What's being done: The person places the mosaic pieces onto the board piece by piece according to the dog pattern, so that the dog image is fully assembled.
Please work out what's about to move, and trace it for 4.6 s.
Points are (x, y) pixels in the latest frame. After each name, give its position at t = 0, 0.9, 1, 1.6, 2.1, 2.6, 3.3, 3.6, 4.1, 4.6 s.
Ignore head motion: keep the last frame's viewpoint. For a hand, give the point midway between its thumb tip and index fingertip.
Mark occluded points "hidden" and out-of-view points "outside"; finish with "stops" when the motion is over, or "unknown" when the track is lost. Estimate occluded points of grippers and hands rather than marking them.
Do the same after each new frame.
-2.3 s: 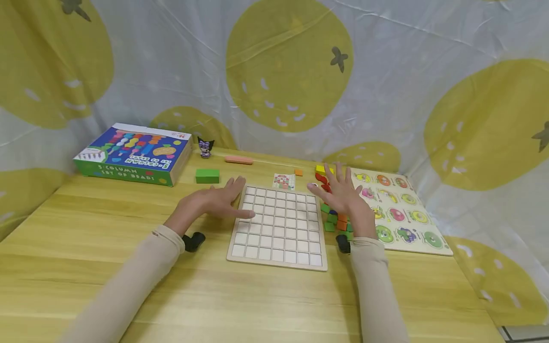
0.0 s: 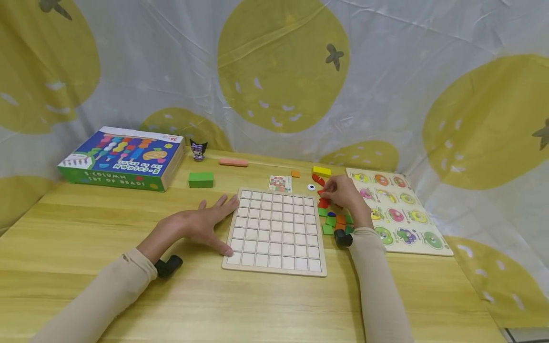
red quarter-circle tile: (323, 193) (297, 199) (288, 200) (259, 197) stops
right hand: (317, 194) (289, 194) (281, 195) (254, 192) (252, 192) (263, 186) (322, 184) (328, 190) (339, 194) (340, 196)

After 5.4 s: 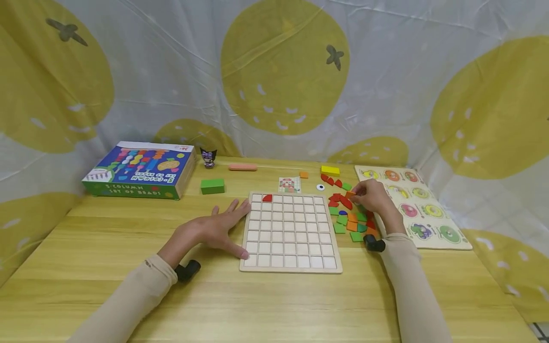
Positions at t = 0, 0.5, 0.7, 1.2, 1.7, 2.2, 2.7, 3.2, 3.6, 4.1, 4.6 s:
orange square tile: (350, 193) (337, 186) (321, 189) (288, 195) (281, 197) stops
right hand: (347, 198) (332, 186) (316, 188) (284, 194) (276, 194) (276, 197) (276, 197) (305, 189) (326, 194) (338, 199) (344, 205)

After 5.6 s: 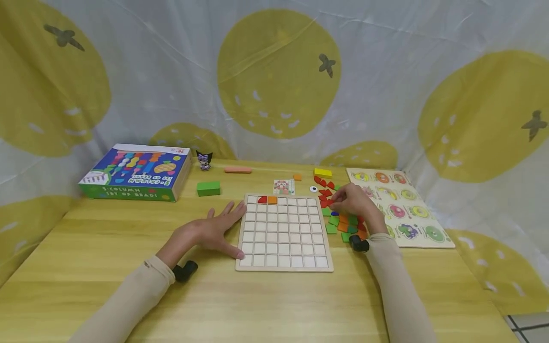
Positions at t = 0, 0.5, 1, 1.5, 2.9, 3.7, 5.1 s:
red quarter-circle tile: (330, 204) (331, 200) (303, 199) (282, 201) stops
right hand: (327, 206) (327, 203) (297, 201) (276, 202) (277, 203) (290, 194) (322, 201)

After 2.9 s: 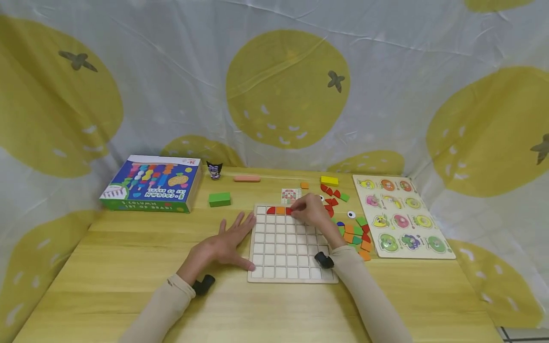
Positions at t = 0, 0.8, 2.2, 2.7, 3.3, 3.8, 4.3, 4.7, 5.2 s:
red quarter-circle tile: (329, 210) hidden (331, 209) (329, 201) (281, 217) (262, 220) stops
right hand: (285, 213) (298, 205) (327, 210) (321, 202) (273, 216) (256, 215) (255, 215) (265, 212) (322, 209)

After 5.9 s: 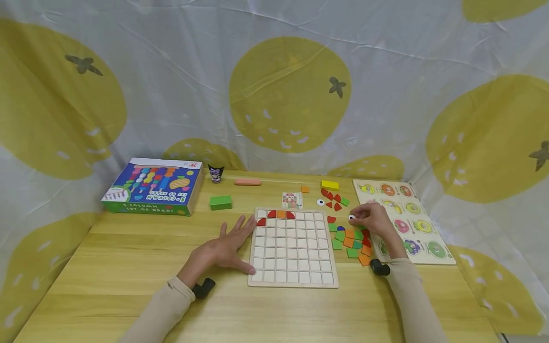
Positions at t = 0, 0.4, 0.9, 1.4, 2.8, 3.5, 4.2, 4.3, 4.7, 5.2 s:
round white eye tile: (353, 218) (351, 218) (352, 216) (323, 222) (272, 224) stops
right hand: (345, 218) (345, 220) (343, 218) (317, 219) (267, 221) (273, 218) (324, 208) stops

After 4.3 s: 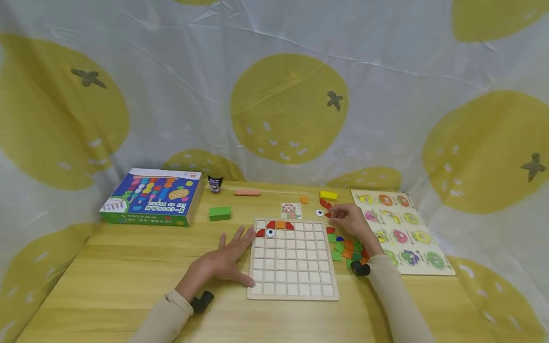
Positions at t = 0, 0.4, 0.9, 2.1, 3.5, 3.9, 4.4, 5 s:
red triangle tile: (329, 215) (328, 215) (330, 218) (287, 233) (280, 235) stops
right hand: (324, 217) (324, 216) (324, 221) (281, 232) (274, 234) (284, 227) (314, 213) (315, 214)

